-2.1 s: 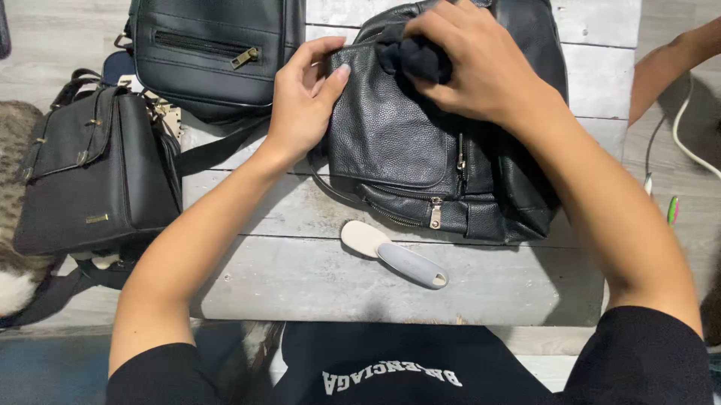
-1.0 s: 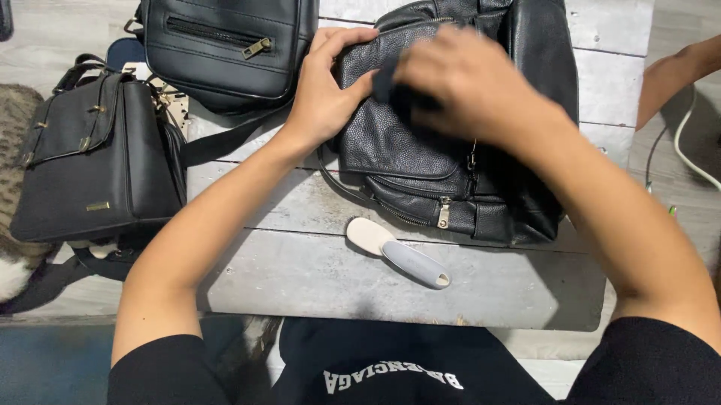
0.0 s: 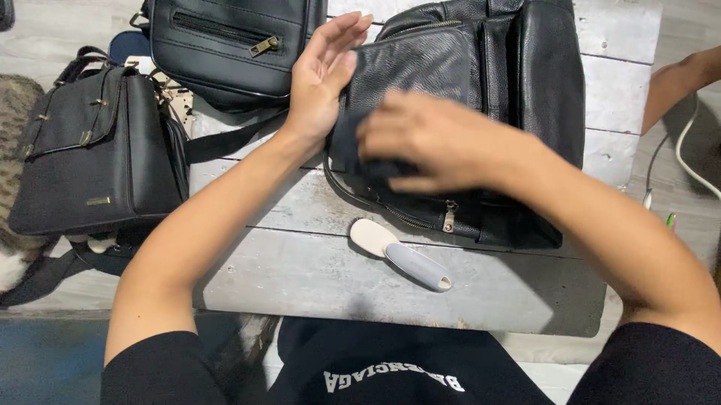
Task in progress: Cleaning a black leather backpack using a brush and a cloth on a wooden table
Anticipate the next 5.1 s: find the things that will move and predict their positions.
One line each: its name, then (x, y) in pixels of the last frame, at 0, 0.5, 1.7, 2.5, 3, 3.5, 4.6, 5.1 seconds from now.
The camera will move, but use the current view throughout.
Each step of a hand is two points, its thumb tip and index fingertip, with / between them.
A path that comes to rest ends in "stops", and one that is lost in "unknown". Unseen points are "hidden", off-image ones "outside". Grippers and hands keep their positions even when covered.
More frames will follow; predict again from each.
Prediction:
black pebbled leather backpack: (462, 124) (468, 124) (480, 128) (476, 129) (475, 128) stops
dark cleaning cloth: (381, 155) (387, 180) (654, 61) (634, 62) (628, 73) stops
white brush with grey handle: (399, 254) (399, 254) (399, 254) (399, 254) (401, 251) (472, 175) (415, 87) (425, 106)
left hand: (356, 53)/(354, 20) (369, 58)/(372, 34) (427, 68)/(414, 25) (272, 27)/(268, 34) (403, 142)/(384, 69) (397, 197)/(370, 63) (396, 195)/(369, 57) (394, 200)/(364, 67)
right hand: (392, 186)/(372, 156) (405, 207)/(382, 191) (661, 40)/(693, 36) (629, 55)/(647, 36) (413, 294)/(424, 251) (498, 193)/(486, 145) (424, 104)/(404, 73) (436, 123)/(415, 90)

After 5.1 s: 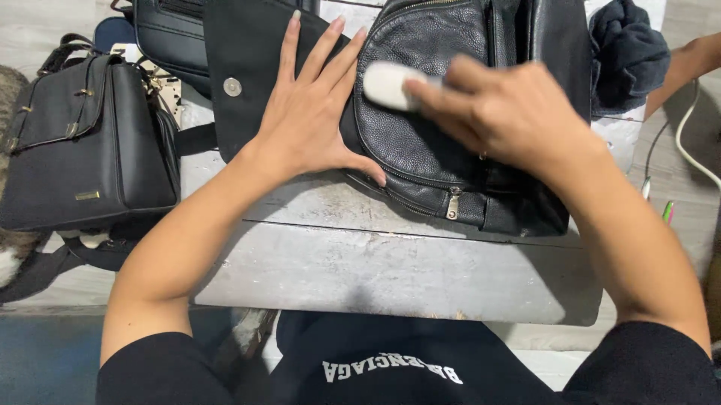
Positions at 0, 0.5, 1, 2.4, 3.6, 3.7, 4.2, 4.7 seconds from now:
white brush with grey handle: (419, 94) (446, 113) (463, 158) (489, 104) (395, 106) (405, 92) (449, 78) (481, 80)
right hand: (430, 112)/(408, 78) (459, 135)/(435, 99) (472, 181)/(450, 142) (483, 137)/(496, 87) (394, 120)/(387, 81) (411, 108)/(403, 67) (451, 96)/(451, 52) (471, 100)/(477, 54)

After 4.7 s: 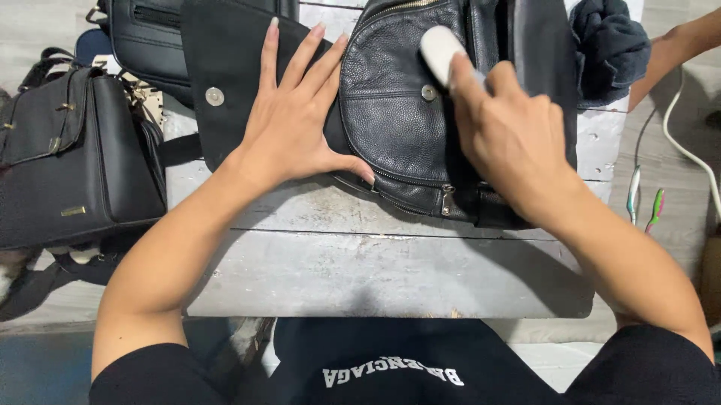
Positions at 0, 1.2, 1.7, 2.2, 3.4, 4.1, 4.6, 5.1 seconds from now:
white brush with grey handle: (464, 79) (404, 47) (432, 97) (451, 181) (419, 75) (422, 47) (391, 157) (442, 133)
left hand: (379, 189)/(340, 57) (377, 188)/(339, 50) (376, 189)/(339, 52) (378, 189)/(341, 56) (378, 186)/(342, 54) (377, 187)/(341, 53) (379, 167)/(352, 53) (379, 188)/(339, 61)
right hand: (455, 99)/(459, 53) (399, 60)/(393, 21) (438, 119)/(422, 80) (460, 207)/(435, 165) (413, 89)/(413, 46) (415, 61)/(418, 21) (402, 183)/(376, 140) (449, 158)/(434, 113)

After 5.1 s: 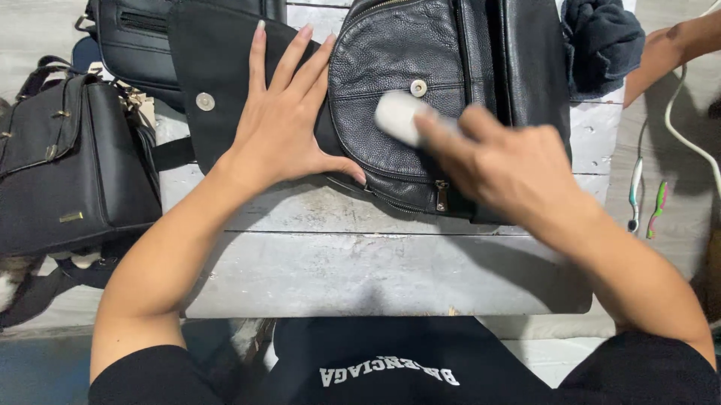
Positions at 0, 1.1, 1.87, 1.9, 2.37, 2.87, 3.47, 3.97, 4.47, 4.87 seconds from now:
dark cleaning cloth: (602, 45) (602, 45) (602, 45) (602, 45) (602, 45) (614, 13) (428, 136) (360, 124) (405, 143) (354, 107)
white brush with grey handle: (431, 132) (436, 168) (390, 236) (391, 237) stops
left hand: (370, 188)/(325, 62) (374, 196)/(337, 39) (375, 168)/(343, 39) (374, 175)/(342, 40) (374, 176)/(341, 43) (371, 173)/(340, 39) (369, 176)/(335, 42) stops
right hand: (438, 157)/(421, 112) (438, 189)/(429, 150) (408, 245)/(384, 225) (409, 246)/(384, 226) (584, 62)/outside outside (427, 171)/(422, 109) (380, 157)/(346, 116) (441, 177)/(398, 139) (388, 119)/(345, 82)

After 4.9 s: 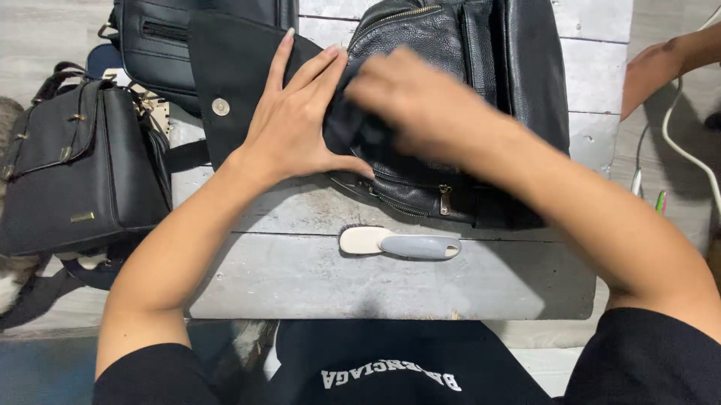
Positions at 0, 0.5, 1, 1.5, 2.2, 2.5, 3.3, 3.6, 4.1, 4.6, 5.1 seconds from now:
black pebbled leather backpack: (448, 115) (445, 112) (448, 115) (449, 116) (449, 116) (448, 114) (453, 113) (455, 111) (456, 115) (461, 112) (468, 113)
dark cleaning cloth: (363, 113) (357, 74) (418, 65) (406, 72) (354, 113) (417, 46) (371, 47) (432, 17) (392, 61) (636, 42) (606, 78)
left hand: (372, 177)/(343, 52) (375, 184)/(353, 62) (377, 179)/(344, 52) (377, 184)/(346, 56) (369, 169)/(352, 65) (378, 183)/(345, 55) (380, 183)/(346, 55) (381, 181)/(348, 51) (381, 183)/(349, 51) (384, 181)/(352, 51) (432, 136)/(426, 68)
right hand: (395, 124)/(356, 89) (384, 101)/(355, 75) (434, 109)/(434, 73) (430, 111)/(420, 82) (370, 139)/(360, 111) (435, 65)/(424, 35) (393, 82)/(381, 56) (433, 60)/(417, 35) (428, 94)/(405, 66) outside (592, 114)/(630, 34)

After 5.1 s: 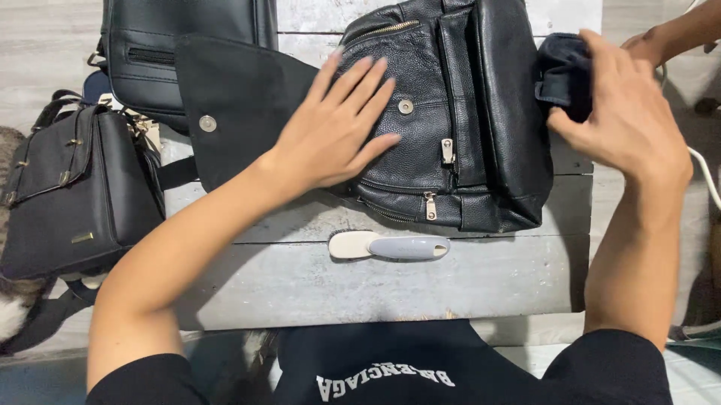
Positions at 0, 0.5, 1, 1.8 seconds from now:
white brush with grey handle: (389, 246) (389, 246) (389, 246) (549, 144)
left hand: (403, 142)/(393, 78) (433, 142)/(433, 73) (376, 151)/(373, 117) (325, 158)/(407, 163)
right hand: (557, 111)/(586, 34) (491, 159)/(506, 102) (399, 273)/(405, 244) (492, 171)/(564, 172)

